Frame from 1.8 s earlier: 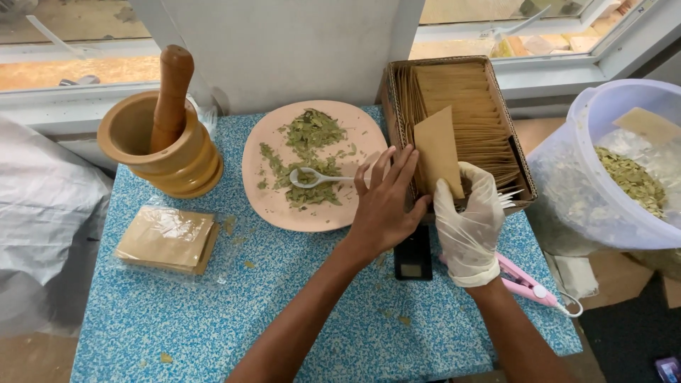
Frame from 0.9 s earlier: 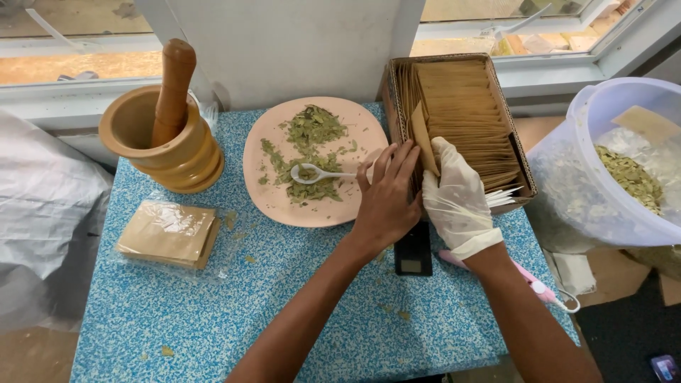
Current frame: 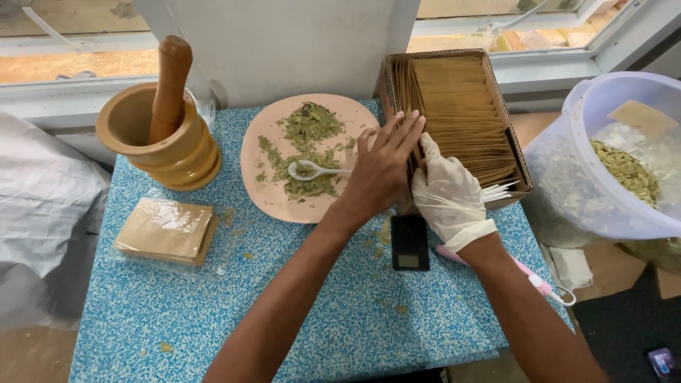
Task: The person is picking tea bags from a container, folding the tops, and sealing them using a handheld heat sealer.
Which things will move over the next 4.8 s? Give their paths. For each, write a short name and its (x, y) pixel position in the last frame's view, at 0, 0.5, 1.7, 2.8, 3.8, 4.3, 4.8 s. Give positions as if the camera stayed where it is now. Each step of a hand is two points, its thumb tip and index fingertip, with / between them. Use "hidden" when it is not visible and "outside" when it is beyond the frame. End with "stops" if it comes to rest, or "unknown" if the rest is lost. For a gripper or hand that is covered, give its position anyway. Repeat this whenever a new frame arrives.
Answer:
white tea bag: hidden hidden hidden (487, 196) (364, 217) (317, 234) (312, 250)
left hand: (398, 152)/(424, 117) (424, 149)/(418, 119) (439, 157)/(436, 126) (468, 194)/(467, 197) (355, 192)/(356, 189) (309, 227)/(303, 230) (305, 226)/(303, 228)
right hand: (419, 169)/(424, 133) (423, 169)/(427, 138) (488, 164)/(488, 148) (491, 211)/(487, 199) (353, 196)/(352, 180) (317, 226)/(314, 219) (315, 229)/(311, 222)

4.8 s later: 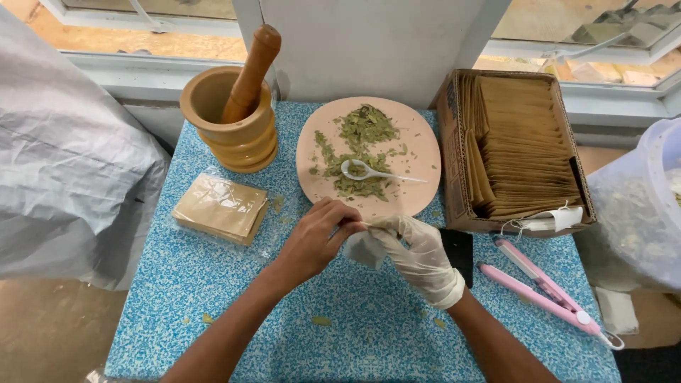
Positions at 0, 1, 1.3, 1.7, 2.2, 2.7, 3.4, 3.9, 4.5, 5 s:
white tea bag: (365, 248) (382, 233) (382, 224) (374, 237) (371, 225) (367, 228) (369, 232) (366, 235) (372, 231) (368, 235)
left hand: (362, 223)/(358, 225) (362, 228)/(366, 227) (349, 218)/(352, 216) (367, 231)/(371, 209) (359, 222)/(361, 212) (358, 223)/(360, 215) (365, 229)/(367, 223) (360, 227)/(364, 220) stops
right hand: (371, 228)/(368, 221) (388, 215)/(389, 205) (389, 216)/(398, 204) (374, 225)/(375, 214) (379, 216)/(381, 206) (389, 216)/(379, 208) (393, 220)/(380, 218) (376, 225)/(378, 219) (397, 205)/(400, 207) (380, 215)/(377, 217)

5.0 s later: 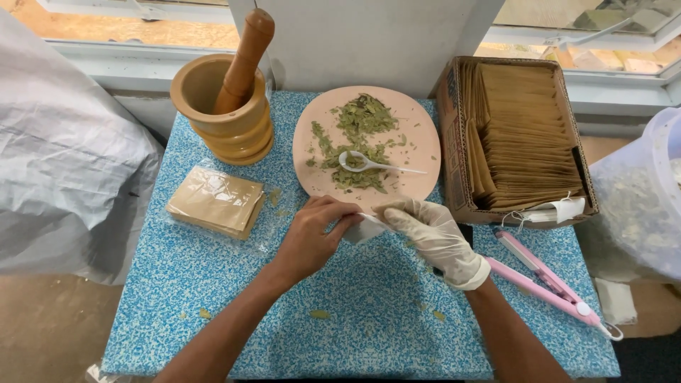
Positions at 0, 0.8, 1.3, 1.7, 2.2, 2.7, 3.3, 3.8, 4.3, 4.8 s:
white tea bag: (366, 228) (362, 244) (367, 251) (362, 238) (368, 226) (376, 234) (371, 231) stops
left hand: (354, 216)/(363, 210) (356, 227)/(366, 219) (362, 237)/(371, 230) (356, 225)/(362, 219) (358, 220)/(360, 216) (365, 228)/(366, 220) (365, 230)/(367, 209) (363, 226)/(367, 220) (365, 232)/(365, 217) (360, 224)/(360, 218)
right hand: (378, 208)/(375, 210) (373, 236)/(374, 219) (377, 238)/(372, 225) (367, 232)/(372, 207) (377, 227)/(377, 214) (380, 213)/(378, 209) (370, 219)/(369, 212) (368, 217)/(371, 211) (375, 223)/(373, 215) (371, 228)/(380, 193)

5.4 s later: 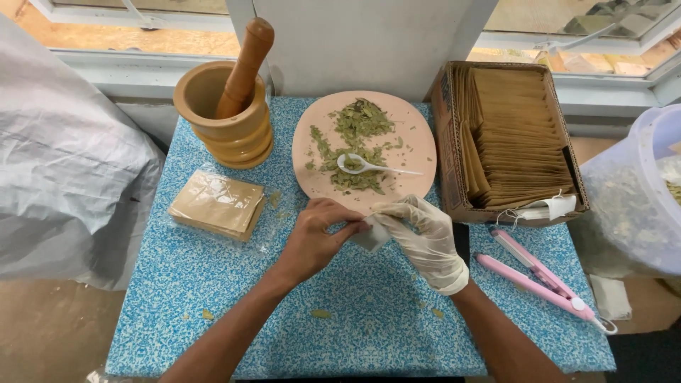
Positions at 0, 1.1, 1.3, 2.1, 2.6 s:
white tea bag: (370, 234) (367, 210) stops
pink handheld heat sealer: (536, 279) (530, 277) (530, 280) (434, 233) (412, 207)
left hand: (362, 226)/(362, 220) (349, 213)/(350, 202) (347, 212)/(348, 199) (348, 214)/(349, 199) (350, 209)/(350, 205)
right hand: (374, 214)/(374, 210) (508, 289)/(532, 250) (509, 295)/(537, 252) (414, 247)/(420, 206) (369, 219)/(384, 175)

